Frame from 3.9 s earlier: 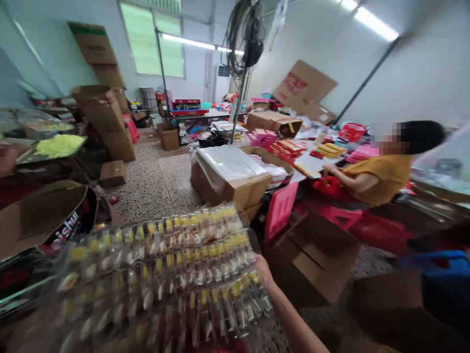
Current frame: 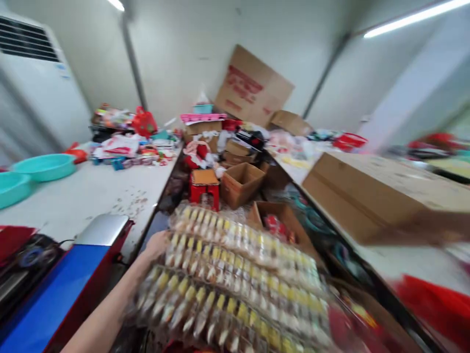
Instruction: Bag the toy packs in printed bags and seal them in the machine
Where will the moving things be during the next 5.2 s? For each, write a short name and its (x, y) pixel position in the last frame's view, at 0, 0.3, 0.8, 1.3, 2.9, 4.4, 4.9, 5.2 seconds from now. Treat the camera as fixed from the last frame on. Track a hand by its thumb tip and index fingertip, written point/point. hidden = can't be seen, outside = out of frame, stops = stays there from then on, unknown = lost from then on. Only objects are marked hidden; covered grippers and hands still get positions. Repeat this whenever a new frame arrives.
cardboard tray of bagged toy packs: hidden (228, 221) (181, 192) (138, 184) (117, 180) (105, 178) stops
clear bag with toy fries pack: hidden hidden hidden hidden hidden (100, 203) (85, 236) (68, 282)

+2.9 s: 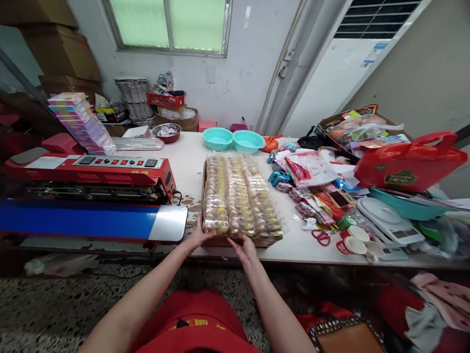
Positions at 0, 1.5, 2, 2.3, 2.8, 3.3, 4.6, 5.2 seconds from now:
cardboard tray of bagged toy packs: (236, 196) (231, 185) stops
clear bag with toy fries pack: hidden (144, 219) (144, 216) (131, 220) (87, 207) (87, 207) hidden hidden
clear bag with toy fries pack: hidden hidden hidden hidden hidden (175, 202) (156, 222) (147, 218)
left hand: (216, 232)/(199, 212) (166, 196)/(164, 202) (156, 202)/(155, 203) (131, 203)/(125, 203) (206, 217)/(207, 215) (174, 185)/(175, 186) (161, 200)/(162, 204) (153, 199)/(149, 200)
right hand: (237, 236)/(242, 235) (173, 200)/(179, 201) (164, 193)/(172, 193) (169, 205)/(174, 199) (224, 221)/(227, 221) (185, 180)/(190, 181) (169, 199)/(176, 201) (163, 192)/(171, 194)

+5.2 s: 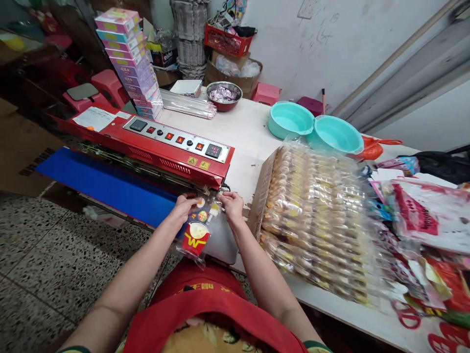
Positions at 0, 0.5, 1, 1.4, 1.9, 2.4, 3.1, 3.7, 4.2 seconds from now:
clear bag with toy fries pack: (198, 228) (159, 211) (159, 211) (159, 211) (159, 211) hidden hidden hidden hidden
clear bag with toy fries pack: hidden hidden hidden hidden (214, 247) (181, 217) (118, 217) (118, 217) hidden
clear bag with toy fries pack: hidden hidden hidden hidden hidden hidden (318, 240) (228, 237) (226, 239)
left hand: (205, 198)/(198, 195) (204, 208)/(198, 199) (291, 263)/(285, 256) (262, 208)/(257, 204) (214, 205)/(209, 202) (173, 189)/(163, 186) (308, 219)/(297, 212) (225, 231)/(226, 208) (215, 236)/(223, 212)
right hand: (217, 193)/(224, 195) (298, 277)/(306, 270) (326, 288)/(333, 293) (281, 214)/(281, 215) (228, 206)/(235, 203) (252, 225)/(256, 215) (345, 235)/(346, 236) (255, 201)/(258, 202) (257, 207)/(259, 208)

